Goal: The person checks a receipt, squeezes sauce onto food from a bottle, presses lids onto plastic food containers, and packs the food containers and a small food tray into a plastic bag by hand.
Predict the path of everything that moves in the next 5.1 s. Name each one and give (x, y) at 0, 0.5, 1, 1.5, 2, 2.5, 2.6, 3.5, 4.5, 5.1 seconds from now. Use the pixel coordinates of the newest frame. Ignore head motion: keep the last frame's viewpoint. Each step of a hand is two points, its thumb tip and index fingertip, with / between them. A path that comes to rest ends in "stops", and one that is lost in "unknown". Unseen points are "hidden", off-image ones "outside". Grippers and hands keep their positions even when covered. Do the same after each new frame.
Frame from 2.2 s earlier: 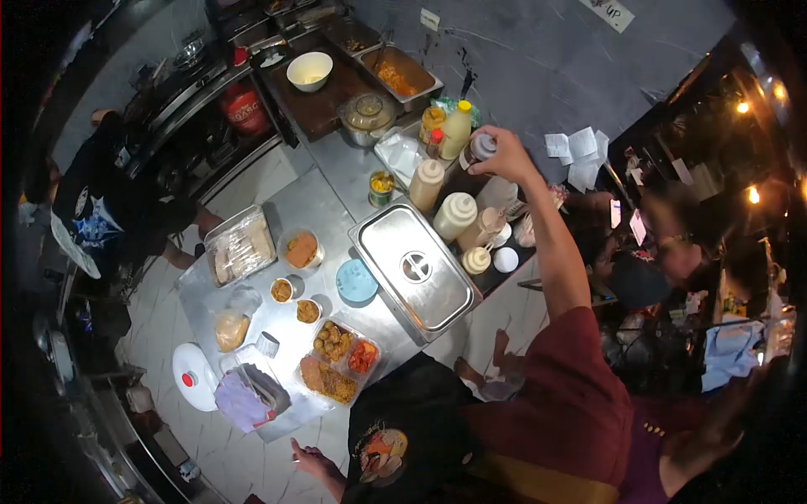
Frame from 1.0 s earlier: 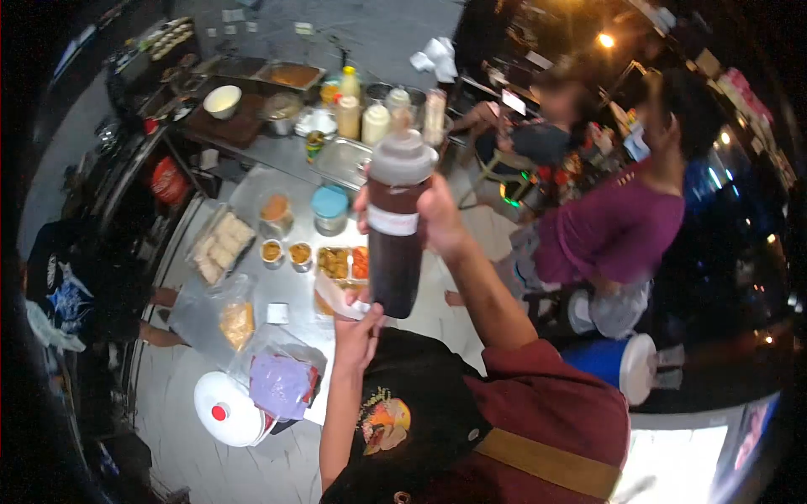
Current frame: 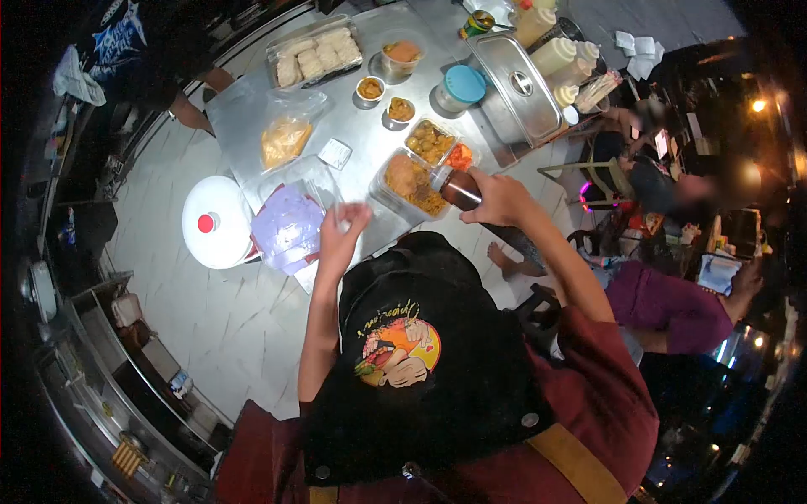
squeeze bottle of dark sauce: (456, 188) (446, 183) (436, 173) (431, 167) (430, 170) (429, 173) (424, 180) (443, 179) (450, 198) (463, 206)
white paper receipt: (343, 217) (360, 169) (357, 195) (244, 325) (312, 355) (289, 339) (293, 343) (296, 341) (294, 336) (292, 327)
left hand: (368, 214)/(357, 209) (376, 182)/(371, 180) (371, 211)/(361, 207) (265, 317)/(259, 332) (324, 349)/(316, 359) (309, 336)/(304, 348) (313, 339)/(310, 349) (311, 337)/(313, 338) stops
right hand: (467, 218)/(474, 178) (468, 208)/(473, 175) (449, 200)/(463, 166) (445, 195)/(458, 165) (443, 196)/(457, 168) (443, 197)/(454, 170) (439, 207)/(449, 179) (455, 206)/(463, 178) (464, 224)/(471, 193) (473, 231)/(482, 205)

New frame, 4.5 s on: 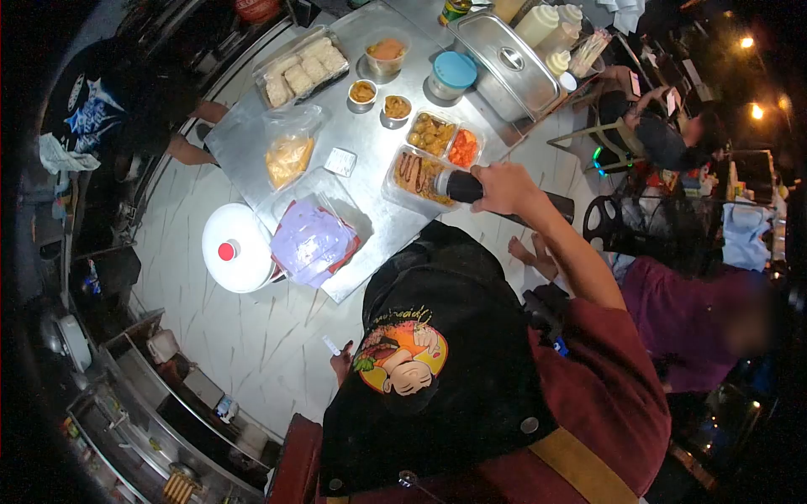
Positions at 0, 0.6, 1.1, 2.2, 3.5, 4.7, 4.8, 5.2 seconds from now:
squeeze bottle of dark sauce: (460, 186) (475, 192) (485, 206) (501, 205) outside outside stops
white paper receipt: (330, 345) (327, 337) (330, 339) (262, 262) (283, 302) (390, 164) (429, 182) (412, 188)
clear plastic lid: hidden hidden hidden hidden hidden (451, 132) (443, 137) (437, 150)
left hand: (352, 345)/(350, 345) (350, 340)/(348, 341) (351, 339)/(349, 340) (282, 256)/(271, 255) (322, 249)/(293, 267) (405, 147)/(395, 156) (424, 154)/(424, 178) (422, 180)/(397, 183)
right hand: (478, 210)/(480, 178) (489, 215)/(494, 188) (499, 227)/(504, 199) (489, 224)/(496, 182) outside (450, 94)/(426, 76) (450, 97)/(430, 87) (485, 131)/(468, 125)

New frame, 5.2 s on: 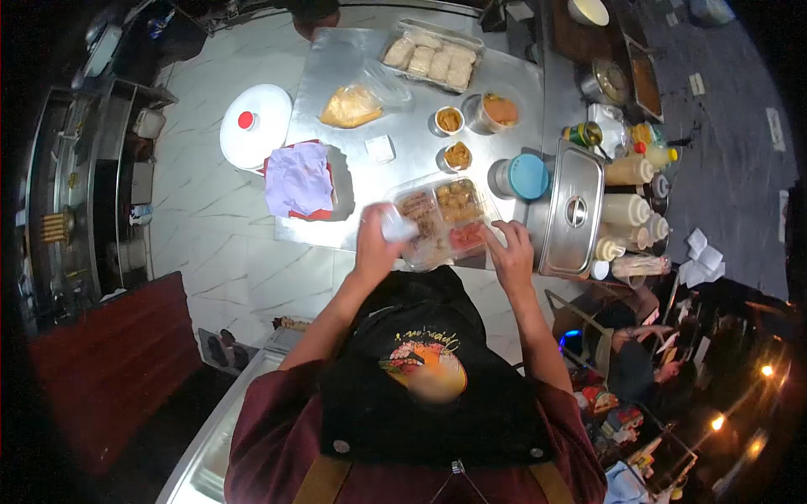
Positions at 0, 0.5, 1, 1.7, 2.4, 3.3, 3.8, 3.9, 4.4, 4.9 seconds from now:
white paper receipt: (397, 226) (386, 185) (386, 187) (383, 185) (229, 278) (217, 282) (220, 283) (222, 285) (222, 299) (223, 313)
clear plastic lid: (444, 220) (444, 222) (445, 222) (443, 223) (217, 255) (234, 282) (229, 274) (231, 276) (243, 320) (237, 306)
left hand: (410, 229)/(391, 212) (396, 195)/(381, 194) (396, 196)/(382, 190) (396, 197)/(385, 190) (216, 247)/(226, 240) (224, 268)/(231, 259) (233, 272)/(234, 263) (234, 274)/(236, 266) (242, 308)/(246, 304) (234, 302)/(239, 295)
right hand: (494, 244)/(486, 227) (495, 253)/(494, 242) (495, 253)/(494, 244) (495, 253)/(496, 244) (495, 212)/(492, 208) (493, 211)/(488, 209) (492, 210)/(488, 206) (492, 210)/(488, 206) (486, 207)/(485, 206) (495, 223)/(491, 219)

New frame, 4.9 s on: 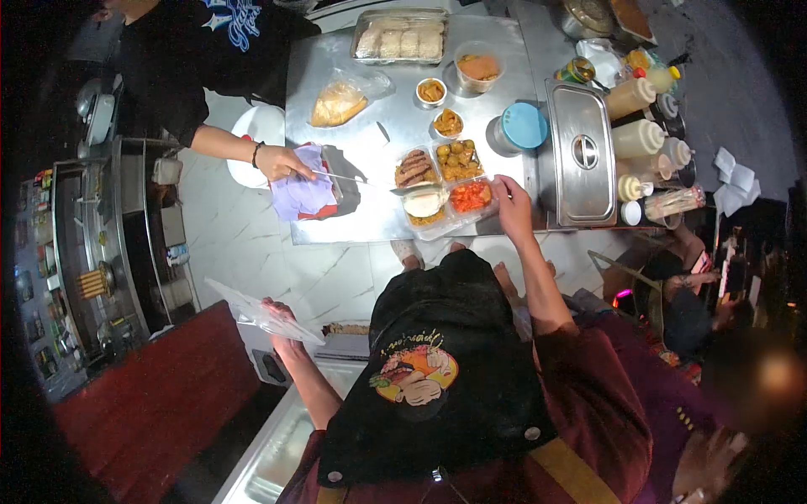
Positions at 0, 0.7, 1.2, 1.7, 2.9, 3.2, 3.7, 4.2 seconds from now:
white paper receipt: (251, 320) (237, 289) (235, 264) (235, 247) (228, 252) (237, 237) (245, 216) (225, 229)
clear plastic lid: (264, 311) (269, 283) (299, 248) (305, 211) (280, 212) (297, 202) (412, 190) (389, 207)
left hand: (261, 309)/(264, 301) (250, 276)/(254, 280) (253, 248)/(253, 258) (254, 228)/(254, 239) (245, 232)/(246, 245) (263, 218)/(262, 221) (239, 233)/(245, 207) (223, 250)/(231, 242)
right hand: (497, 180)/(495, 178) (502, 204)/(504, 193) (507, 208)/(508, 196) (507, 209)/(507, 200) (498, 201)/(495, 197) (498, 205)/(503, 193) (429, 163)/(451, 148) (435, 165)/(441, 154)

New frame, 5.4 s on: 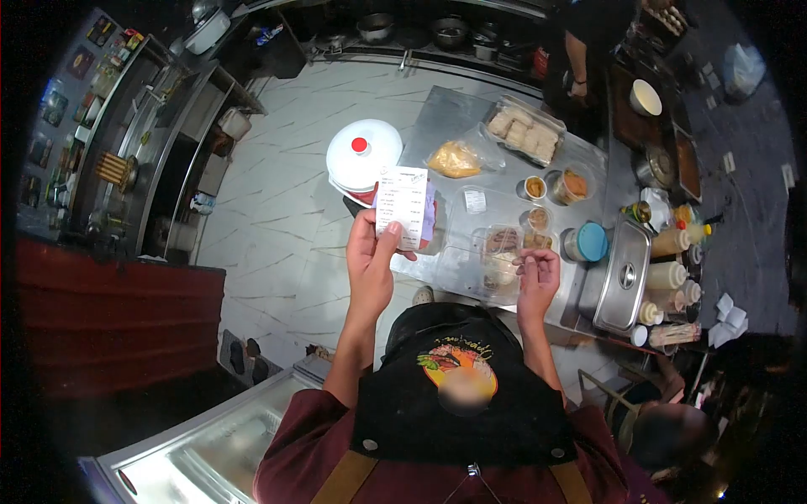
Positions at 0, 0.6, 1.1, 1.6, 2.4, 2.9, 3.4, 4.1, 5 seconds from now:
white paper receipt: (401, 207) (402, 204) (411, 204) (418, 201) (417, 196) (417, 195) (405, 206) (400, 206) (399, 210)
clear plastic lid: (494, 262) (503, 261) (569, 231) (571, 224) (588, 222) (594, 233) (562, 253) (529, 264) (520, 262)
left hand: (391, 223)/(394, 218) (395, 218)/(394, 211) (406, 220)/(403, 204) (416, 219)/(415, 199) (424, 223)/(412, 193) (426, 222)/(414, 191) (406, 218)/(406, 211) (404, 214)/(385, 201) (492, 224)/(489, 225)
right hand: (531, 257)/(533, 255) (541, 254)/(546, 251) (588, 262)/(593, 257) (589, 269)/(596, 266) (596, 269)/(608, 264) (591, 265)/(621, 267) (574, 288)/(570, 286) (540, 282)/(536, 281) (541, 285)/(539, 289)

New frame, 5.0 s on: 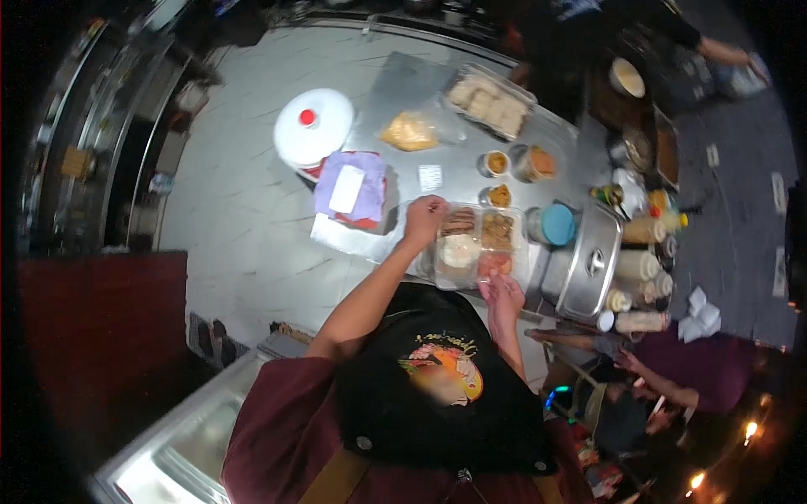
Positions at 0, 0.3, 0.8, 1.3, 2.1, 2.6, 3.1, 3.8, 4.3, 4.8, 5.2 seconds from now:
clear plastic lid: (477, 246) (473, 242) (476, 246) (477, 246) (471, 245) (469, 243) (472, 244) (475, 245) (478, 248) (456, 241) (445, 199)
clear plastic lid: hidden hidden hidden hidden hidden hidden hidden hidden hidden (520, 260) (595, 270)
left hand: (446, 204)/(444, 204) (447, 201)/(443, 203) (448, 204)/(439, 208) (448, 205)/(435, 215) (430, 200)/(435, 222) (420, 228)/(425, 243) (433, 232)/(432, 245) (440, 232)/(437, 234) (445, 236)/(438, 233) (427, 221)/(419, 217) (420, 209)/(428, 208)
right hand: (499, 272)/(497, 275) (500, 270)/(494, 273) (497, 273)/(490, 277) (495, 272)/(486, 281) (503, 267)/(497, 272) (505, 265)/(498, 271) (503, 267)/(497, 275) (497, 269)/(492, 279) (496, 270)/(490, 283) (506, 263)/(502, 268) (580, 279)/(595, 261)

